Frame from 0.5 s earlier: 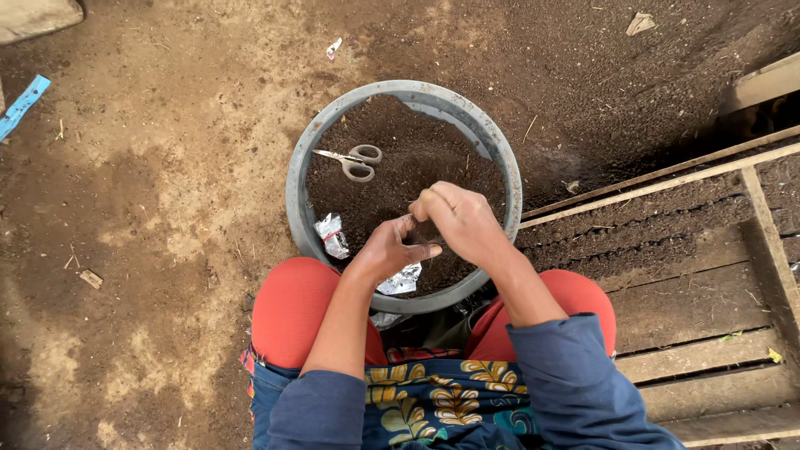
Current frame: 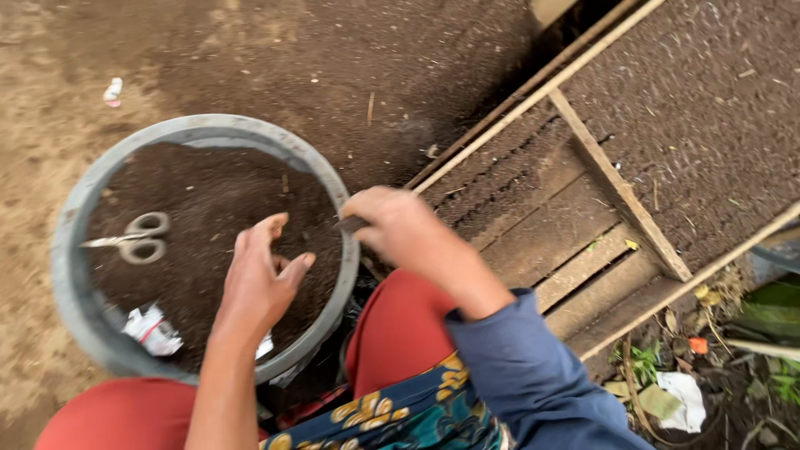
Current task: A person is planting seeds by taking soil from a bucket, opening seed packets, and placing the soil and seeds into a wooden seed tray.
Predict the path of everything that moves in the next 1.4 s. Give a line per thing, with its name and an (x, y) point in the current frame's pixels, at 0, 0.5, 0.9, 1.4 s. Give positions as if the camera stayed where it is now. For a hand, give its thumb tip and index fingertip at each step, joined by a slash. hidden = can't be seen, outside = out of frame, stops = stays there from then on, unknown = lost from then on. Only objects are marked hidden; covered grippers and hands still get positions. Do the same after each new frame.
small soil-filled plastic bag: (354, 225) (554, 173) hidden hidden
small empty clear plastic bag: hidden (241, 320) (241, 320) (248, 295)
left hand: (315, 259)/(291, 221) (532, 249)/(541, 218) (416, 225)/(424, 218) (238, 292)/(233, 288)
right hand: (361, 236)/(349, 213) (552, 181)/(552, 172) (535, 165)/(542, 166) (285, 204)/(302, 196)

